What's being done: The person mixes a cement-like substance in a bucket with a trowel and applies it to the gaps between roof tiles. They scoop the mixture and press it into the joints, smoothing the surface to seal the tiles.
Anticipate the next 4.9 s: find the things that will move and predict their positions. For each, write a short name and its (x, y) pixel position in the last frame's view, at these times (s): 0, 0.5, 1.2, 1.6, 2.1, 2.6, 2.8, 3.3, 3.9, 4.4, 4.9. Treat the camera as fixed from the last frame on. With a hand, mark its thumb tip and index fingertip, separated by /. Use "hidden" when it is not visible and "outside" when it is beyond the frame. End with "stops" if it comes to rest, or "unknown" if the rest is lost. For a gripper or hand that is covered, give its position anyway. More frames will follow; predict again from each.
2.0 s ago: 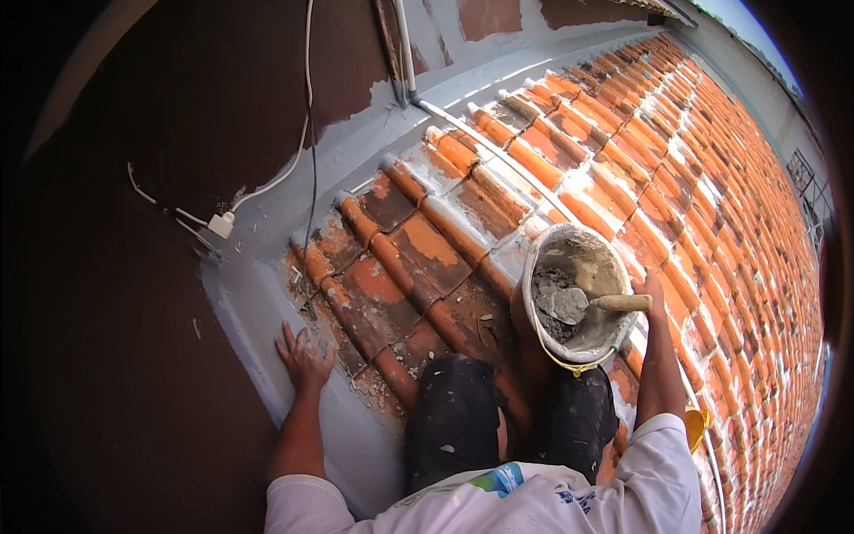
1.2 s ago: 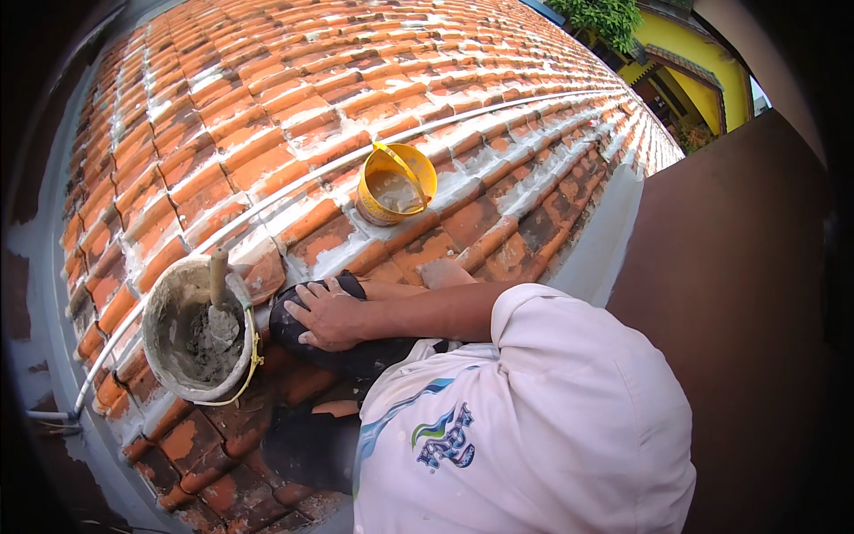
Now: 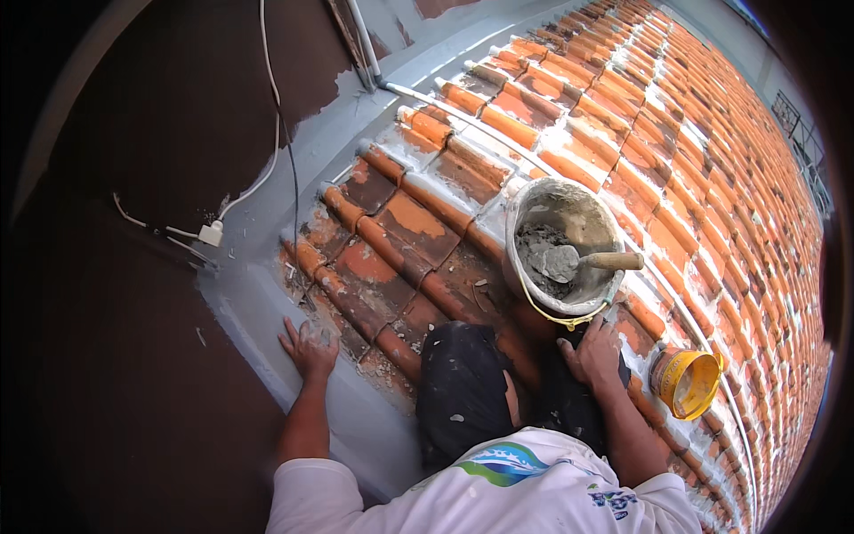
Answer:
left hand: (329, 336)/(316, 328) (334, 332)/(323, 328) (335, 333)/(324, 325) (334, 333)/(323, 324) (337, 335)/(323, 325) (338, 337)/(325, 327) (338, 336)/(325, 327) (338, 333)/(325, 324) (336, 324)/(326, 321) (473, 320)/(460, 305) (403, 320)/(363, 305)
right hand: (564, 343)/(600, 319) (567, 338)/(606, 309) (568, 338)/(607, 309) (627, 334)/(626, 337) (623, 335)/(612, 344) (586, 339)/(575, 349) (570, 334)/(560, 345) (574, 317)/(563, 329) (627, 317)/(614, 325) (552, 363)/(557, 345) (550, 368)/(557, 352)

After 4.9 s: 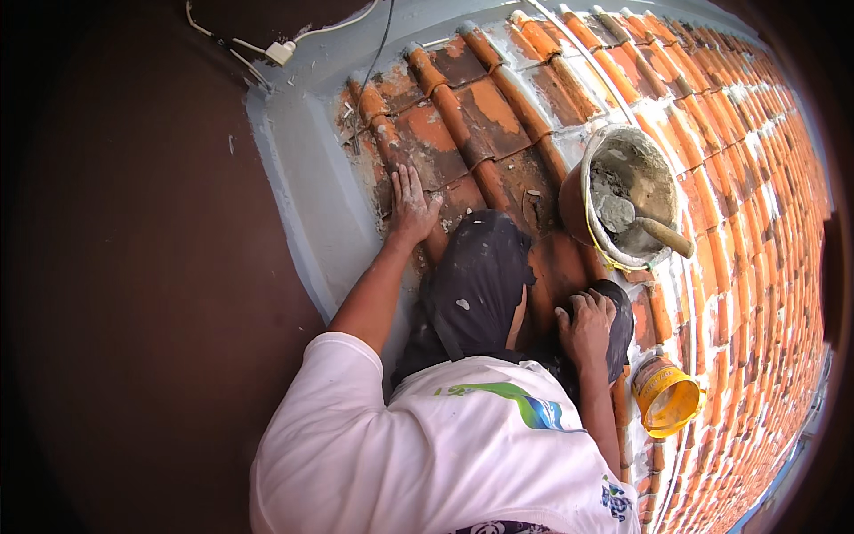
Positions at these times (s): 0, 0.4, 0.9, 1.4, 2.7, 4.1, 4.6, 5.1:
cement-coated mortar bucket: (622, 198) (622, 198) (629, 198) (611, 203) (602, 213) (621, 207) stops
wooden-handled trowel: (638, 222) (638, 222) (638, 222) (634, 228) (617, 256) stops
small yellow bucket: (666, 396) (666, 396) (666, 396) (666, 396) (673, 397) (749, 258) (709, 149) (694, 136)
left hand: (441, 200)/(407, 170) (430, 205)/(396, 188) (589, 157)/(573, 133) (557, 202)/(570, 161) (541, 211)/(542, 170) (574, 201)/(572, 158) (582, 200)/(580, 157) (586, 200)/(584, 158)
right hand: (563, 310)/(575, 298) (563, 312)/(573, 301) (675, 234)/(685, 222) (649, 240)/(652, 240) (652, 410)/(632, 415) (755, 303)/(740, 302) (727, 195)/(713, 195) (722, 174)/(706, 174)

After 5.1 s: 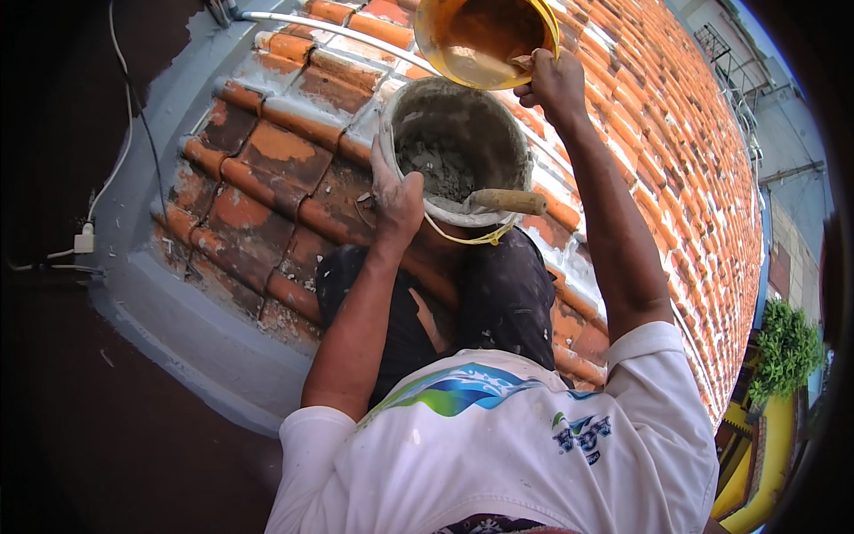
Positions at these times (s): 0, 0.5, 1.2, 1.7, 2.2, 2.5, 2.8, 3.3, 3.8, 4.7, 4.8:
cement-coated mortar bucket: (454, 152) (454, 153) (455, 153) (454, 154) (451, 158) (444, 160) (442, 163) (431, 169) (416, 190) (431, 208) (432, 211)
wooden-handled trowel: (475, 200) (475, 200) (475, 200) (475, 200) (475, 200) (475, 200) (475, 200) (475, 200) (475, 200) (461, 215) (467, 227)
small yellow bucket: (486, 36) (474, 39) (464, 46) (459, 43) (546, 68) (638, 170) (644, 259) (613, 272) (612, 272) (588, 273) (588, 273)
left hand: (412, 175)/(385, 136) (413, 175)/(385, 137) (411, 175)/(384, 139) (412, 175)/(384, 138) (402, 186)/(375, 144) (390, 190)/(374, 147) (388, 193)/(369, 151) (377, 215)/(356, 169) (376, 253)/(362, 213) (372, 183)/(374, 163) (371, 191)/(373, 171)
right hand: (536, 53)/(520, 63) (525, 57)/(514, 70) (520, 57)/(508, 68) (515, 55)/(505, 65) (592, 83)/(576, 82) (663, 199)/(650, 196) (647, 291)/(640, 290) (619, 299)/(613, 296) (632, 292)/(624, 300) (479, 237)/(485, 234) (478, 237)/(490, 232)

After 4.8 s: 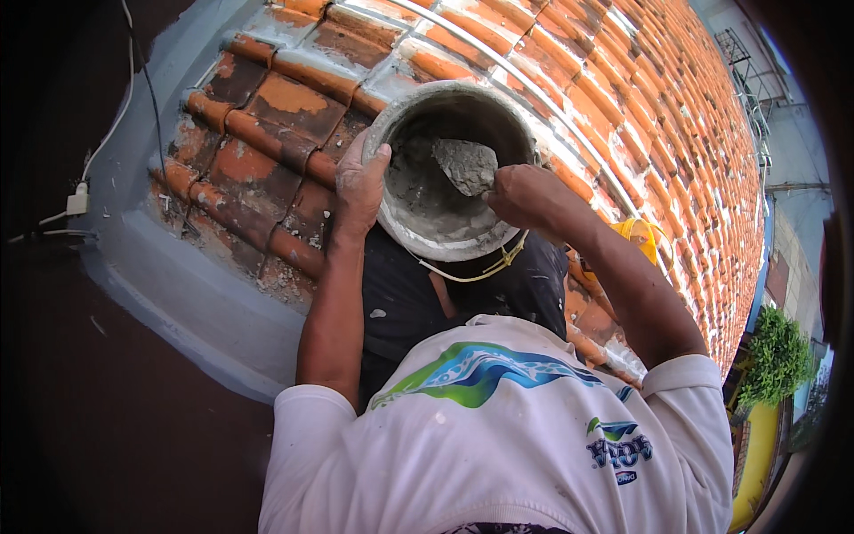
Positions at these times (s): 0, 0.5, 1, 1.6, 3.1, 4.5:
wooden-handled trowel: (488, 187) (457, 207) (483, 183) (484, 186) (457, 194) (479, 135)
left hand: (388, 144)/(390, 124) (392, 155)/(391, 136) (391, 153)/(389, 134) (385, 173)/(390, 135) stops
right hand: (497, 199)/(508, 196) (468, 236)/(471, 232) (483, 218)/(489, 213) (468, 195)/(485, 202) (451, 213)/(461, 217) (487, 169)/(487, 169)

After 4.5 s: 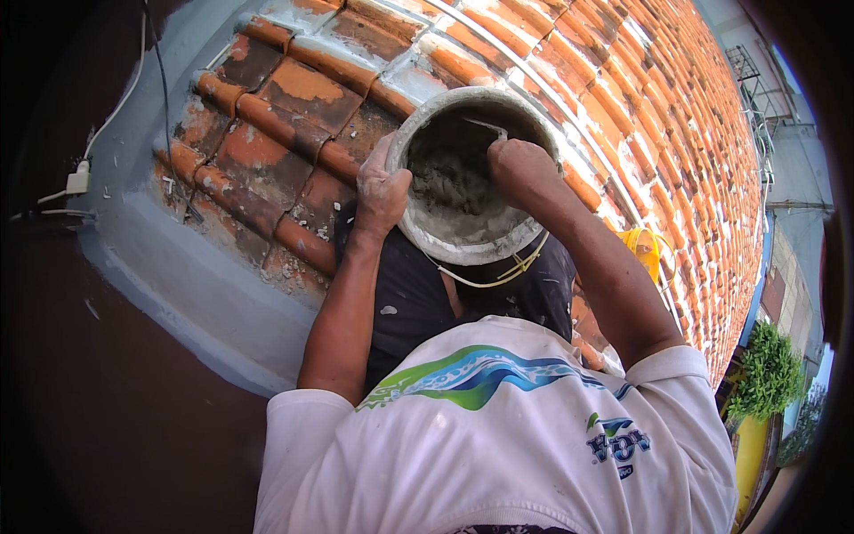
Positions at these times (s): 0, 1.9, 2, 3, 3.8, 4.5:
wooden-handled trowel: (499, 136) (492, 171) (491, 172) (454, 224) (487, 179) (487, 196)
left hand: (401, 172)/(409, 136) (405, 170)/(425, 122) (405, 170)/(424, 121) (401, 171)/(414, 123) (397, 170)/(411, 128) (399, 166)/(415, 119)
right hand: (503, 170)/(503, 170) (486, 204)/(490, 204) (485, 210)/(489, 209) (452, 217)/(446, 227) (486, 222)/(489, 216) (500, 235)/(501, 229)

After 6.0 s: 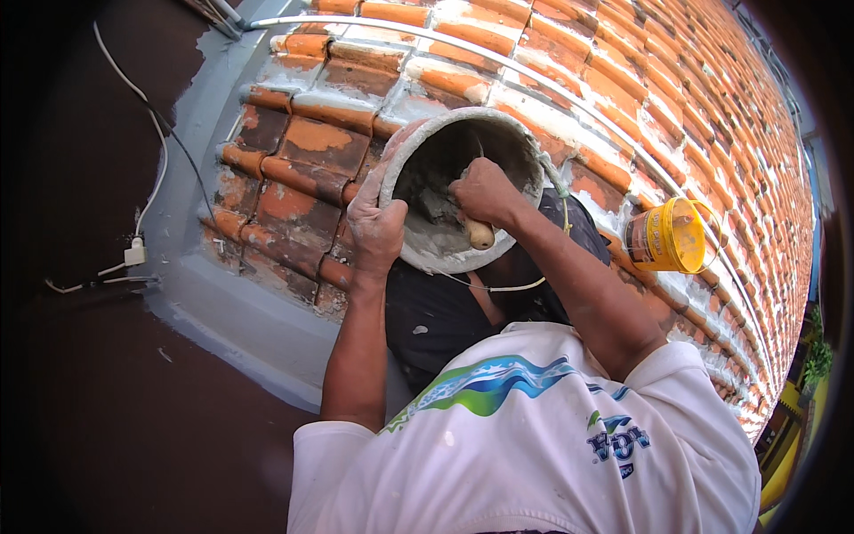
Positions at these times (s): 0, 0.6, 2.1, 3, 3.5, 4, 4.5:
wooden-handled trowel: (478, 180) (461, 198) (463, 165) (483, 209) (511, 194) (487, 224) (503, 213)
left hand: (398, 202)/(402, 158) (392, 200)/(400, 152) (386, 172)/(396, 151) (390, 169)/(402, 150) (401, 163)/(407, 137) stops
right hand: (456, 193)/(468, 195) (474, 224)/(476, 218) (473, 206)/(475, 204) (503, 246)/(504, 245) (548, 230)/(548, 226) (512, 251)/(514, 247) (497, 225)/(509, 237)

